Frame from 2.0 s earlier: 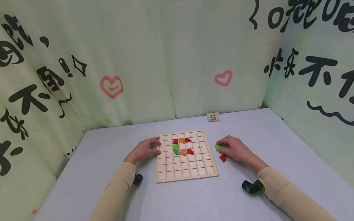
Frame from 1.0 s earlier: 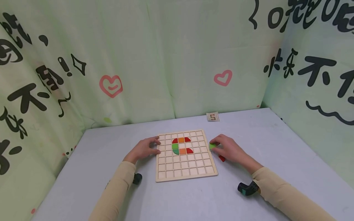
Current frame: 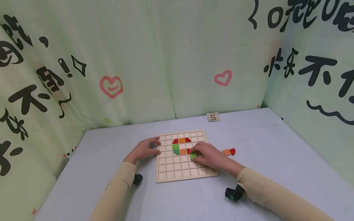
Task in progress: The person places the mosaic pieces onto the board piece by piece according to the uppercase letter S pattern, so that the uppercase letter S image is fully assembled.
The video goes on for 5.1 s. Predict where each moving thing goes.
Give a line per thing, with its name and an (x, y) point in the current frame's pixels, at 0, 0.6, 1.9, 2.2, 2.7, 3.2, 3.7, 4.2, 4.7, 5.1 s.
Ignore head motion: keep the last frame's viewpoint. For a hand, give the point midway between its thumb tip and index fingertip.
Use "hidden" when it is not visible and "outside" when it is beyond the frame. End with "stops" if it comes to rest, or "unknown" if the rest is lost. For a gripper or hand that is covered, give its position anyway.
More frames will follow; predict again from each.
right hand: (196, 156) (197, 156) (206, 151) (216, 149) (229, 148) (234, 151) (234, 151) (233, 150) stops

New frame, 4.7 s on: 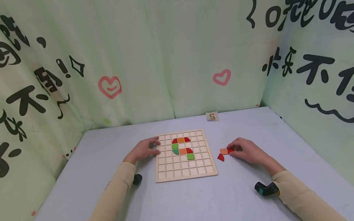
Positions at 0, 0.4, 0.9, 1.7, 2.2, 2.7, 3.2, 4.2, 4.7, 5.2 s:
red quarter-circle tile: (231, 150) (229, 149) (219, 149) (202, 156) (195, 160) (192, 164) stops
right hand: (232, 150) (231, 148) (221, 148) (204, 156) (198, 160) (196, 162) (196, 162) (195, 162) (195, 161) (209, 148)

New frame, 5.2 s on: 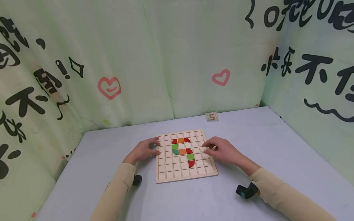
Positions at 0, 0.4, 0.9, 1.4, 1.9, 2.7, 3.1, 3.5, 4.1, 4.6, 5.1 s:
orange square tile: (223, 151) (223, 151) (223, 151) (223, 152) (223, 152) (223, 151) (220, 147) (204, 151) (188, 162) (184, 164) (184, 165)
right hand: (208, 148) (221, 142) (227, 144) (226, 148) (226, 150) (225, 150) (222, 146) (207, 151) (190, 161) (189, 163) (189, 164)

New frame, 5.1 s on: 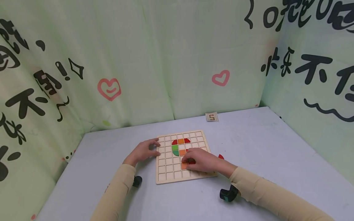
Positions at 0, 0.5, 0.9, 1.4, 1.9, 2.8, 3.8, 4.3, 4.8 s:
right hand: (189, 165) (189, 165) (189, 165) (200, 157) (217, 151) (223, 156) (221, 157) stops

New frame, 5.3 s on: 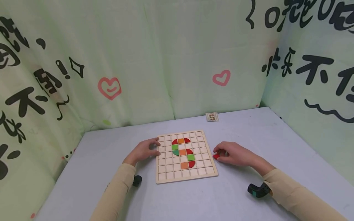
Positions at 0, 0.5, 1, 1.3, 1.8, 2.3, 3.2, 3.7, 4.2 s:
red quarter-circle tile: (216, 157) (193, 162) (178, 168) (176, 169) (176, 168) (175, 169) (177, 166) (177, 166) hidden
right hand: (220, 156) (197, 162) (182, 167) (181, 167) (181, 168) (180, 167) (181, 166) (181, 165) unknown

